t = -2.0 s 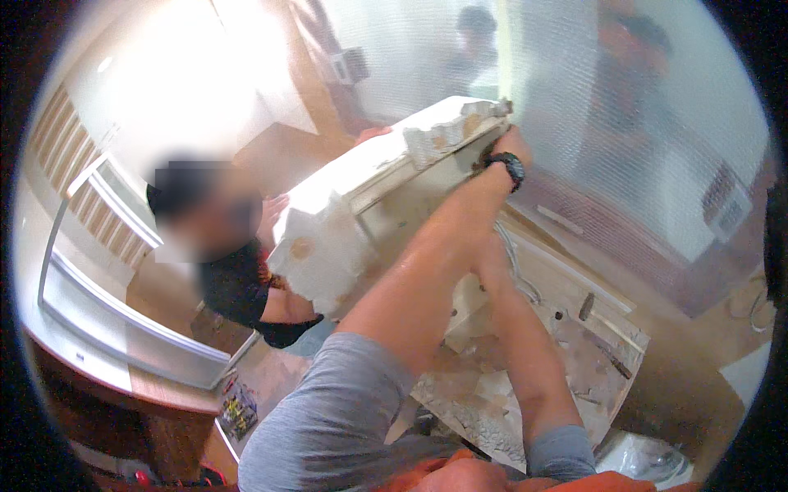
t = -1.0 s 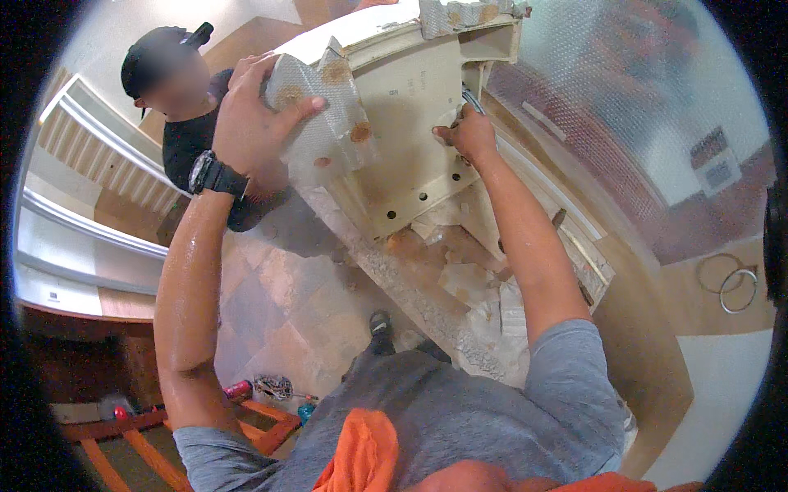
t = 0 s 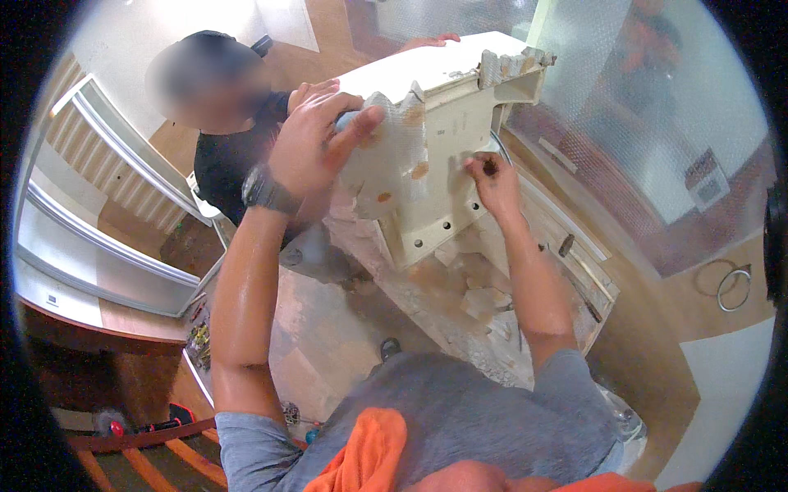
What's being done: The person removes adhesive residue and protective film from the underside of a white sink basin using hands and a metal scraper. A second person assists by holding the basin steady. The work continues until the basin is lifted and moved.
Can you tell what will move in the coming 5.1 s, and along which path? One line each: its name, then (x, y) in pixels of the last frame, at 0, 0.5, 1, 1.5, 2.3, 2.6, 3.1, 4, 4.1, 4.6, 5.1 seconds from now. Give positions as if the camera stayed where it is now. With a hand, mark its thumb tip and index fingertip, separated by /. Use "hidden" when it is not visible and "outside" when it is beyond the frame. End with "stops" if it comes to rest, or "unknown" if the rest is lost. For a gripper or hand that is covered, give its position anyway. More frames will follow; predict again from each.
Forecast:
white ceramic sink basin: (437, 148) (459, 162) (466, 153) (456, 148) (464, 155) (461, 154) (458, 151) (455, 165) (462, 164) (457, 168) (448, 161)
large broken tile piece: (382, 193) (390, 196) (398, 185) (403, 184) (408, 186) (402, 191) (411, 183) hidden hidden hidden (436, 306)
left hand: (379, 119)/(360, 104) (438, 84)/(389, 76) (446, 96)/(458, 37) (424, 94)/(426, 61) (431, 74)/(423, 64) (428, 70)/(423, 54) (427, 71)/(417, 67) (434, 72)/(425, 58) (436, 73)/(426, 65) (440, 68)/(429, 55) (426, 95)/(423, 72)
right hand: (462, 169)/(475, 162) (399, 190)/(413, 173) (393, 190)/(406, 170) (383, 189)/(399, 169) (375, 191)/(392, 173) (375, 196)/(395, 180) (376, 188)/(389, 167) (372, 177)/(389, 153) (373, 179)/(389, 158) (377, 225)/(383, 210) (410, 300)/(409, 294)

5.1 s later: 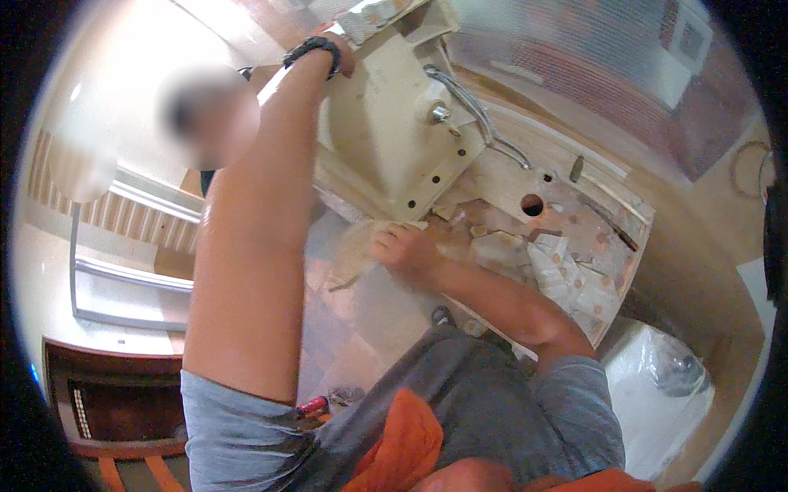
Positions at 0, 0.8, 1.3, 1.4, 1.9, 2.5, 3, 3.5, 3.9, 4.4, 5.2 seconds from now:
white ceramic sink basin: (379, 121) (339, 127) (351, 126) stops
large broken tile piece: (357, 252) (525, 249) (462, 292) (462, 292) (462, 292) (462, 292) (462, 292) (462, 292) (462, 292) (462, 292) hidden
jagged tile piece with adhesive: hidden (263, 141) (263, 141) (263, 141) (271, 143) (273, 143) (272, 143) (273, 144) (276, 143) (277, 150) (319, 172)
left hand: (338, 75)/(334, 57) (352, 52)/(347, 47) (438, 299)/(444, 287) (421, 293)/(417, 286) (286, 160)/(280, 169) (289, 155)/(287, 173) (288, 154)/(282, 174) (290, 157)/(288, 172) (284, 155)/(288, 167) (282, 162)/(285, 174) (309, 188)/(300, 183)
right hand: (377, 258)/(375, 253) (566, 255)/(576, 244) (522, 240)/(531, 225) (488, 221)/(501, 207) (278, 127)/(255, 103) (285, 132)/(270, 110) (283, 134)/(263, 111) (285, 135)/(271, 110) (285, 134)/(273, 110) (280, 135)/(274, 115) (315, 186)/(327, 163)

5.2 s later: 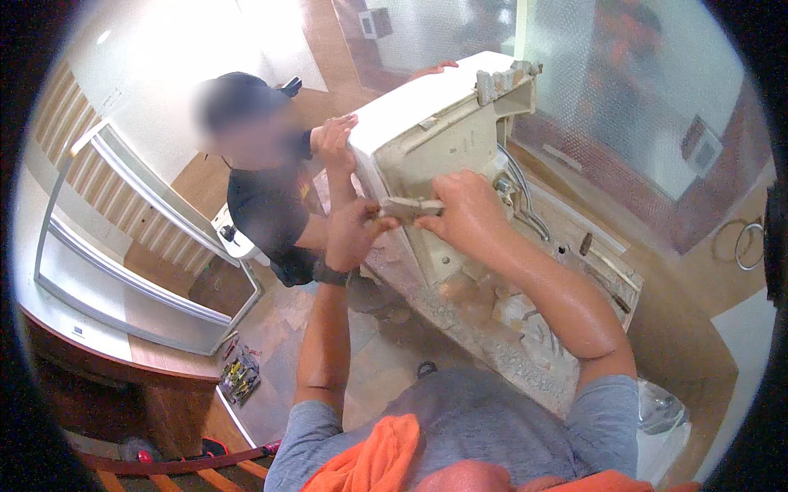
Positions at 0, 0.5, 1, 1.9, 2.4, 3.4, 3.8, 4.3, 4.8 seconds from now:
white ceramic sink basin: (443, 160) (443, 160) (443, 160) (443, 160) (443, 160) (462, 169) (450, 170) (455, 171) (456, 179)
jagged tile piece with adhesive: (409, 208) (554, 315) (562, 326) hidden hidden hidden hidden hidden hidden
left hand: (395, 221)/(380, 214) (453, 294)/(448, 286) (378, 173)/(356, 171) (439, 240)/(432, 235) (428, 210)/(420, 185) (428, 149)/(403, 127) (474, 124)/(450, 96) (454, 117)/(448, 99) (454, 110)/(449, 97)
right hand: (423, 223)/(444, 204) (556, 329)/(573, 321) (575, 335)/(588, 332) (535, 282)/(536, 266) (442, 147)/(439, 129) (498, 295)/(501, 281) (500, 114)/(503, 96) (481, 91)/(476, 83) (484, 96)/(475, 83)

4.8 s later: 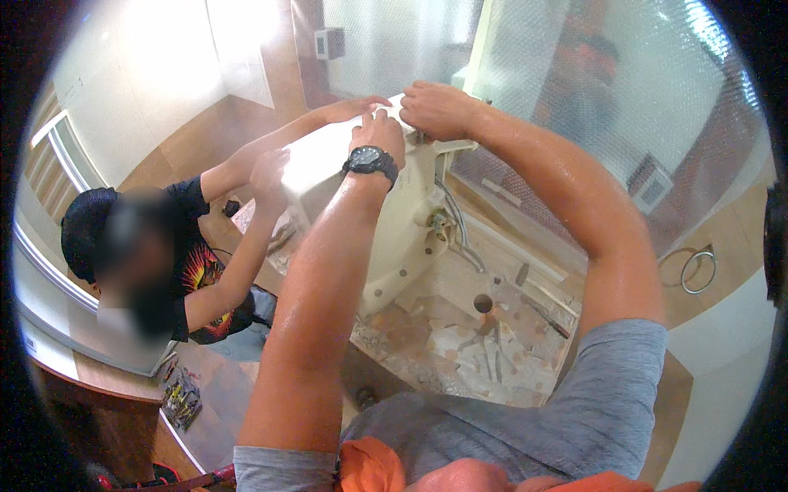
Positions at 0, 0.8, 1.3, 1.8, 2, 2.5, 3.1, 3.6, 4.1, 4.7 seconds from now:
white ceramic sink basin: (388, 215) (385, 205) (391, 199) (388, 201) (387, 204) (379, 208) (379, 212) (383, 206) stops
left hand: (391, 146)/(388, 131) (431, 132)/(383, 126) (422, 112)/(384, 128) (418, 112)/(385, 120) (422, 110)/(388, 112) (417, 103)/(384, 102) (416, 100)/(387, 100) (416, 103)/(384, 108) (411, 109)/(388, 110) (411, 106)/(381, 111)
right hand: (424, 133)/(416, 118) (484, 90)/(497, 96) (448, 101)/(449, 117) (453, 108)/(444, 124) (432, 124)/(416, 143) (436, 119)/(426, 131) (426, 111)/(422, 121) (424, 111)/(420, 120) (429, 108)/(427, 126) (418, 133)/(419, 127)

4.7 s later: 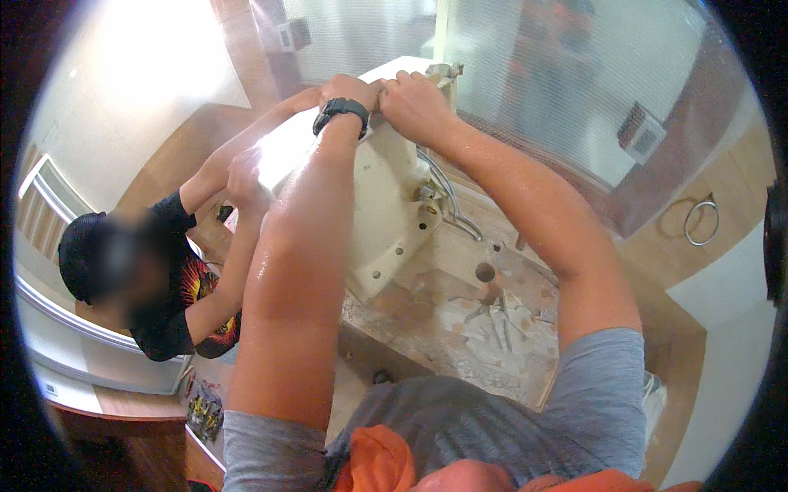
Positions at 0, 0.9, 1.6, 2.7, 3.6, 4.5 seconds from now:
white ceramic sink basin: (369, 184) (370, 180) (390, 166) (377, 175) (371, 170) (368, 166)
metal chisel scraper: hidden hidden (540, 271) (463, 146) (414, 135) (415, 138)
left hand: (381, 81)/(353, 91) (383, 95)/(371, 91) (436, 185)/(426, 179) (397, 79)/(366, 83) (395, 81)/(364, 89) (411, 81)/(377, 91)
right hand: (390, 106)/(392, 100) (489, 245)/(495, 237) (553, 284)/(560, 276) (431, 167)/(429, 177) (391, 156)/(380, 167) (405, 159)/(397, 175)

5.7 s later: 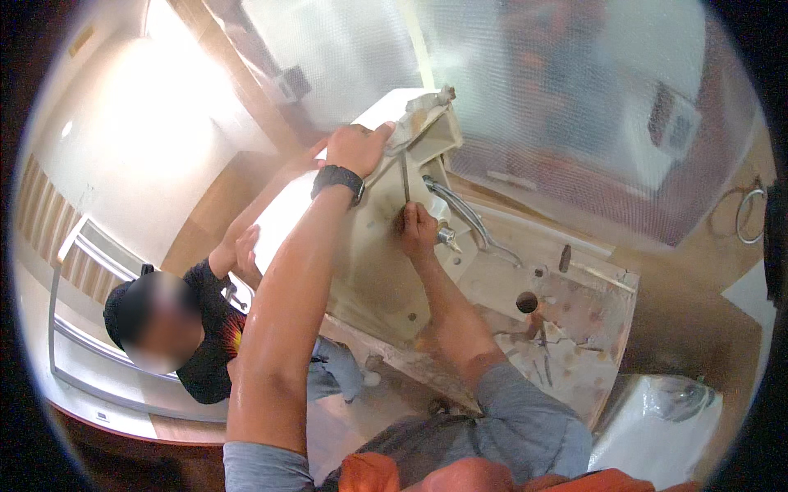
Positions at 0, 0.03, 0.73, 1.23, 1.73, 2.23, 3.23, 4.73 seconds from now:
white ceramic sink basin: (372, 221) (372, 222) (379, 219) (381, 218) (379, 218) (384, 221) (382, 220) (399, 225)
metal chisel scraper: (406, 187) (406, 187) (432, 167) (422, 163) (412, 170) (426, 158) (430, 160) (617, 360)
left hand: (391, 123)/(370, 142) (391, 123)/(370, 142) (394, 121)/(370, 134) (406, 116)/(358, 136) (406, 115)/(363, 133) (409, 115)/(369, 129) (410, 93)/(373, 112) (403, 109)/(395, 101)
right hand: (407, 204)/(404, 215) (407, 204)/(403, 214) (444, 188)/(443, 209) (430, 186)/(433, 204) (410, 190)/(404, 209) (430, 183)/(428, 202) (444, 179)/(438, 208) (620, 379)/(614, 391)

